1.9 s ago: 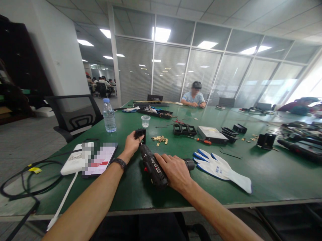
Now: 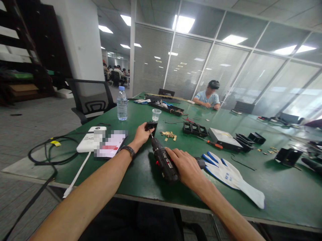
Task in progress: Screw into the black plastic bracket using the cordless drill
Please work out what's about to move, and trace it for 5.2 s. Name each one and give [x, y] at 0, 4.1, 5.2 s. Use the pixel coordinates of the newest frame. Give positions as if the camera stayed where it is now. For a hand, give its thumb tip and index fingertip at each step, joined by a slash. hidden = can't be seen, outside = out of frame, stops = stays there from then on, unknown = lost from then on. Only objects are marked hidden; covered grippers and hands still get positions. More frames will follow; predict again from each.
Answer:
right hand: [175, 166]/[165, 150] [165, 153]/[156, 149] [161, 131]/[159, 122]

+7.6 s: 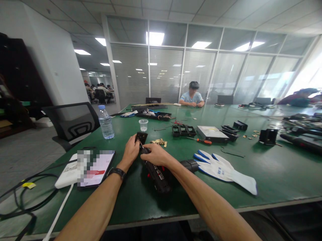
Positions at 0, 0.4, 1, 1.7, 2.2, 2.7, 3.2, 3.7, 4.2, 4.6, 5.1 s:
black cordless drill: [158, 175] [159, 175] [161, 177] [162, 176] [162, 174] [163, 170] [157, 165] stops
black plastic bracket: [141, 139] [139, 138] [133, 139] [139, 139] [137, 140] [133, 135] [131, 136] [133, 135] [134, 136] stops
left hand: [139, 140]/[140, 134] [136, 139]/[137, 133] [130, 139]/[134, 138] [135, 138]/[138, 136] [133, 139]/[137, 137] [129, 138]/[131, 135] [127, 137]/[129, 134] [129, 138]/[131, 134] [131, 138]/[133, 134] stops
right hand: [144, 157]/[144, 156] [144, 158]/[145, 158] [145, 159]/[145, 158] [149, 157]/[150, 153] [158, 156]/[156, 148] [176, 174]/[161, 158] [164, 167]/[155, 150] [162, 171]/[155, 151] stops

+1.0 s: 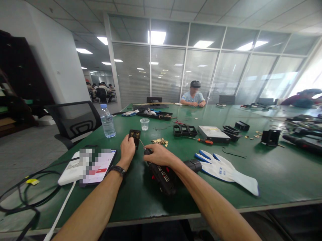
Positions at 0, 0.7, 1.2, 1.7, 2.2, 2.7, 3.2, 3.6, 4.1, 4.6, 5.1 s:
black cordless drill: [162, 176] [164, 175] [164, 173] [164, 170] [159, 165] stops
right hand: [146, 159]/[147, 157] [150, 156]/[151, 152] [159, 156]/[157, 148] [177, 174]/[163, 158] [165, 166]/[157, 149] [164, 170]/[156, 151] [164, 170]/[157, 151] [163, 170]/[156, 151] [165, 170]/[157, 151] [164, 171]/[159, 155] [165, 171]/[163, 161]

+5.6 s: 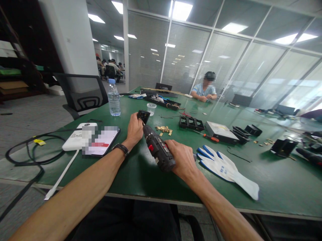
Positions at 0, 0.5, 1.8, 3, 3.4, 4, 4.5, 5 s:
black plastic bracket: [143, 117] [143, 117] [145, 118] [136, 118] [145, 120] [156, 122] stops
left hand: [140, 119]/[141, 114] [140, 118]/[141, 114] [142, 120]/[143, 115] [133, 118]/[135, 117] [140, 120]/[144, 117] [152, 125]/[156, 119] [154, 123]/[155, 117] [153, 125]/[155, 117]
right hand: [166, 156]/[165, 148] [166, 157]/[165, 147] [169, 157]/[169, 149] [170, 158]/[168, 145] [173, 163]/[164, 142] [159, 125]/[159, 120] [163, 125]/[162, 121] [165, 122]/[164, 117]

